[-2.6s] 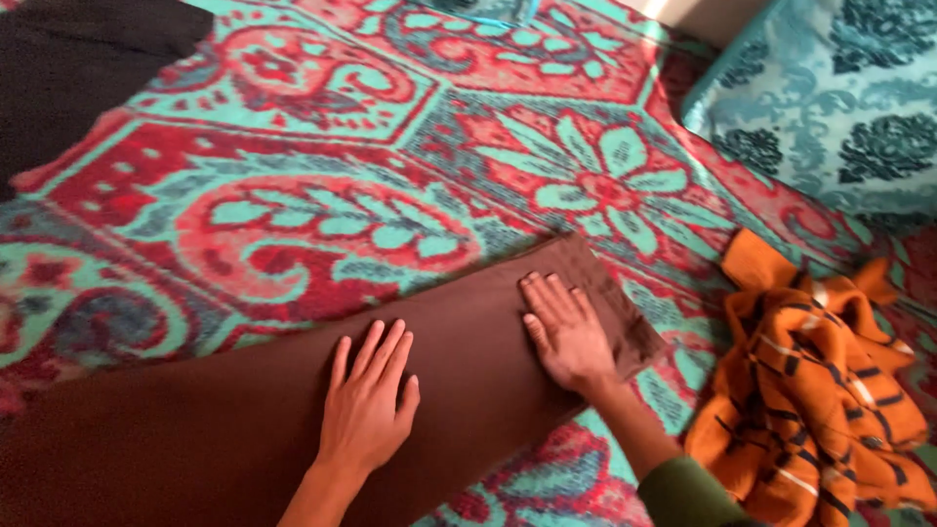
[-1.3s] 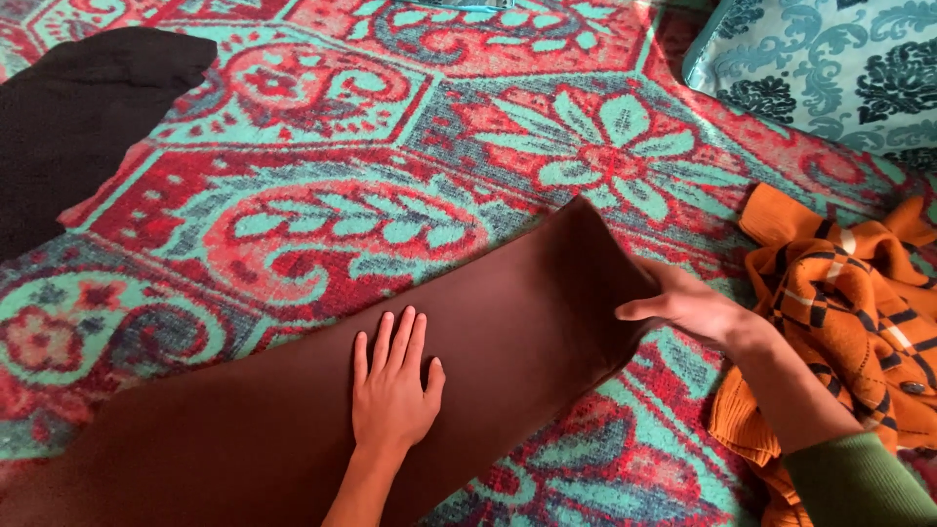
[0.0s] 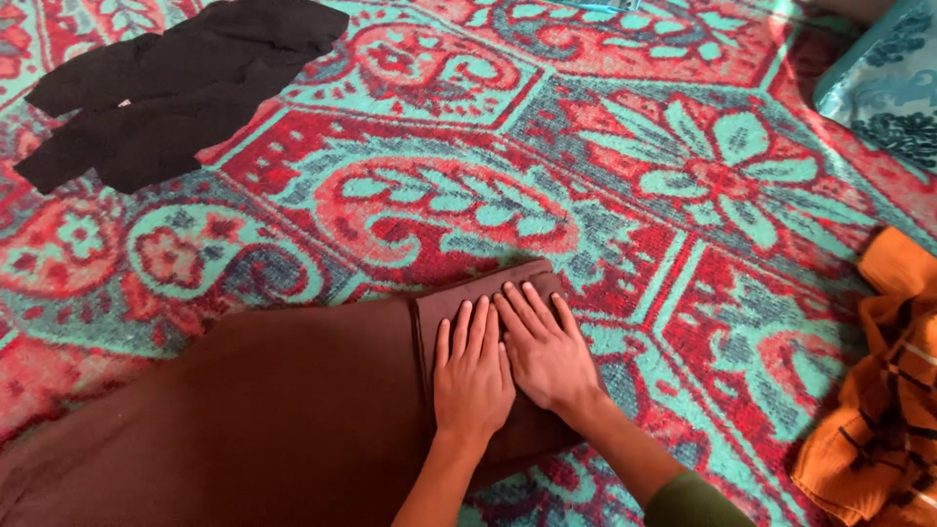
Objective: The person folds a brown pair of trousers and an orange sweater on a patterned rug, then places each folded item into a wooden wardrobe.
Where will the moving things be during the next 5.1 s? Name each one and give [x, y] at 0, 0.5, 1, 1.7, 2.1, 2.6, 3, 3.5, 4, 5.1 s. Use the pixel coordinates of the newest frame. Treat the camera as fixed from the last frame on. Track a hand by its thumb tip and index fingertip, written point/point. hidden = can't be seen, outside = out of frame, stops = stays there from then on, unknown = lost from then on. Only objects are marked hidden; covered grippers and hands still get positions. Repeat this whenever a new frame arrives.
brown trousers: [293, 417] [275, 436] [292, 435] [424, 407] [422, 404] [424, 421] [433, 412] [511, 381] [514, 376] [510, 388]
left hand: [504, 345]/[493, 305] [476, 413]/[440, 367] [469, 438]/[441, 390] [341, 323]/[292, 295] [354, 323]/[352, 307] [182, 525]/outside outside [481, 449]/[464, 418] [444, 384]/[417, 337] [533, 373]/[520, 329]
right hand: [502, 341]/[496, 295] [551, 376]/[591, 332] [559, 333]/[560, 328] [541, 355]/[520, 328] [427, 361]/[414, 332] [406, 386]/[373, 362] [401, 410]/[376, 369] [431, 422]/[422, 397] outside/[468, 516] [646, 318]/[723, 283]

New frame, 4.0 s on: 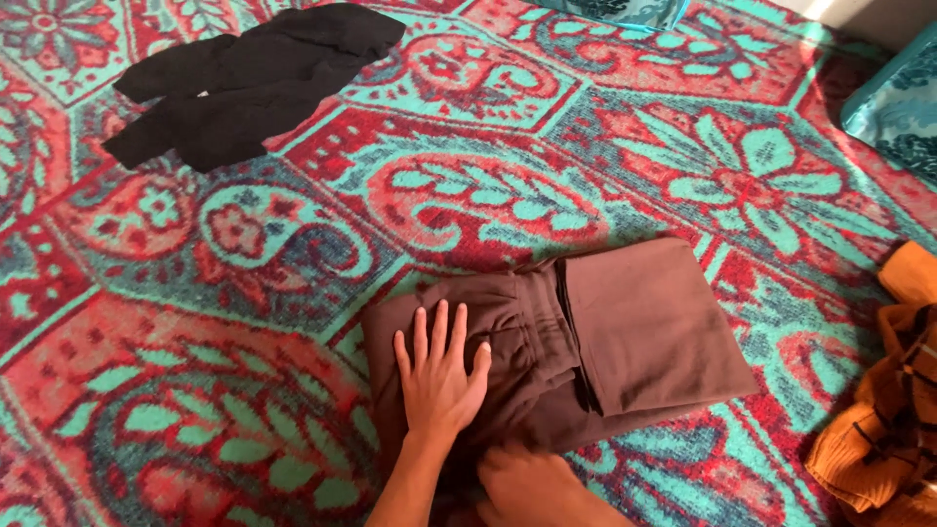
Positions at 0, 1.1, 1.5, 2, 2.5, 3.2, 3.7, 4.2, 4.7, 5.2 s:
brown trousers: [549, 348] [544, 360] [561, 353] [489, 354] [480, 369] [473, 365] [555, 350] [551, 347] [532, 346] [544, 351]
left hand: [484, 351]/[461, 306] [568, 347]/[556, 306] [563, 344]/[554, 307] [415, 335]/[448, 342] [443, 352]/[440, 348] [515, 323]/[499, 298] [442, 361]/[404, 331] [359, 361]/[359, 362] [257, 383]/[285, 347] [408, 376]/[390, 344]
right hand: [481, 501]/[496, 480] [676, 307]/[753, 276] [719, 281]/[703, 264] [397, 367]/[415, 339] [501, 316]/[515, 269] [507, 325]/[525, 304] [584, 336]/[598, 311] [533, 332]/[518, 338] [408, 358]/[399, 369] [507, 349]/[512, 342]

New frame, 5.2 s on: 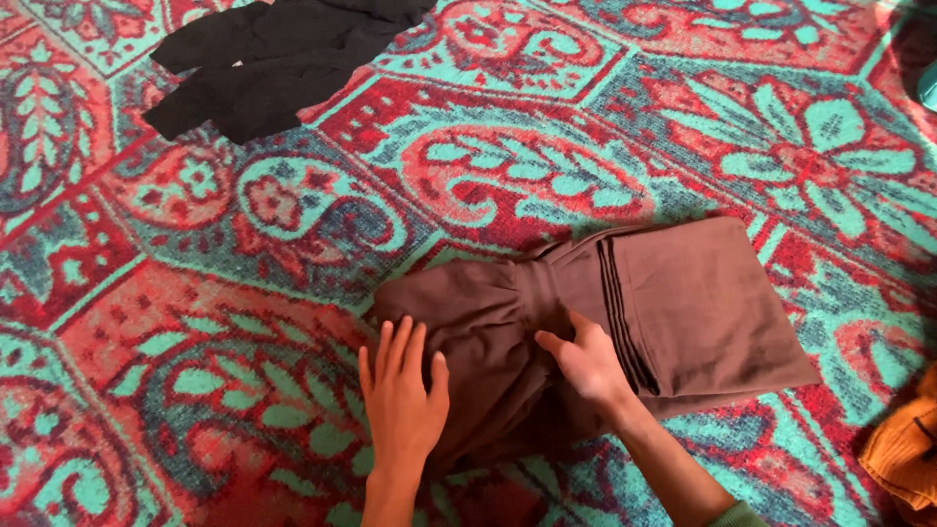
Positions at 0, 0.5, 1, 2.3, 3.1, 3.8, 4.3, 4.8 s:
brown trousers: [578, 337] [585, 336] [561, 338] [469, 363] [470, 354] [413, 219] [417, 312] [412, 314]
left hand: [441, 357]/[423, 325] [506, 347]/[492, 295] [523, 398]/[492, 339] [435, 326]/[433, 294] [417, 373]/[376, 382] [379, 285]/[409, 233] [385, 294]/[381, 267] [406, 301]/[385, 267]
right hand: [540, 333]/[544, 326] [502, 338]/[497, 292] [739, 309]/[810, 299] [452, 321]/[439, 277] [540, 384]/[551, 328] [589, 236]/[508, 255] [461, 292]/[453, 267] [383, 280]/[368, 249]

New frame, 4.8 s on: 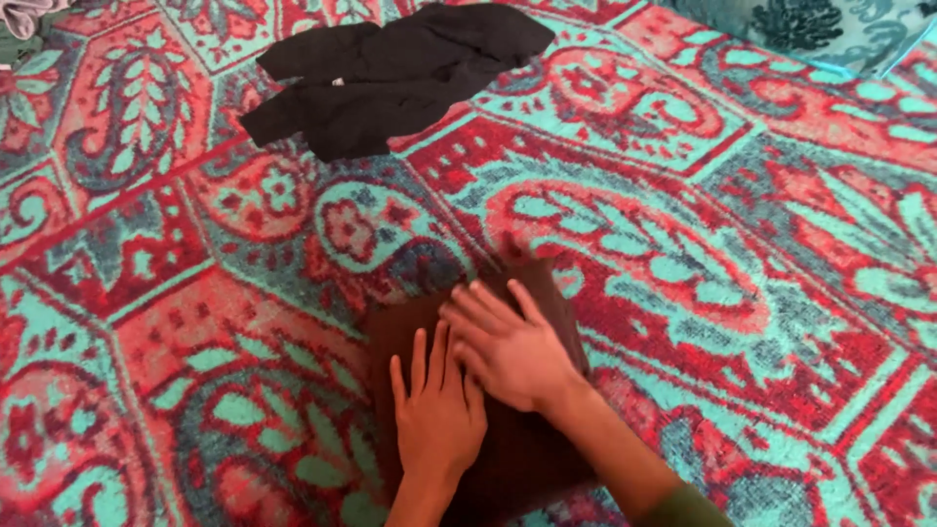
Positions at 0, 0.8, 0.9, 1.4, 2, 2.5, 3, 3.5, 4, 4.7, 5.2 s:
brown trousers: [483, 395] [483, 395] [483, 395] [483, 395] [483, 395] [483, 395] [483, 395] [483, 395] [486, 399] [494, 395] outside
left hand: [473, 374]/[457, 331] [463, 400]/[449, 350] [376, 407]/[357, 380] [459, 436]/[448, 388] [456, 450]/[442, 405] [460, 447]/[445, 402] [442, 385]/[439, 347] [457, 367]/[434, 326] [430, 432]/[395, 433] [411, 440]/[424, 434] outside
right hand: [455, 349]/[443, 309] [507, 403]/[498, 356] [503, 401]/[503, 349] [563, 411]/[578, 371] [601, 363]/[648, 336] [566, 380]/[569, 330] [475, 388]/[454, 350] [477, 435]/[457, 385] [572, 409]/[574, 384] [659, 401]/[579, 388] outside

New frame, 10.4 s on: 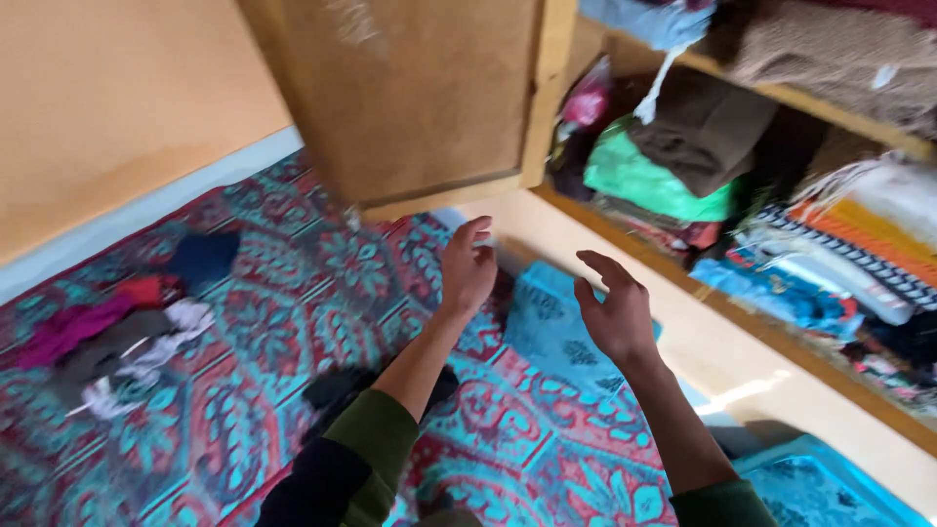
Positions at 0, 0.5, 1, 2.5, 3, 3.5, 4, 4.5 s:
left hand: [482, 248]/[488, 219] [397, 391]/[405, 361] outside outside [553, 509]/[563, 506] outside outside [430, 514]/[408, 486]
right hand: [582, 283]/[580, 254] [476, 432]/[488, 392] outside outside outside outside outside outside

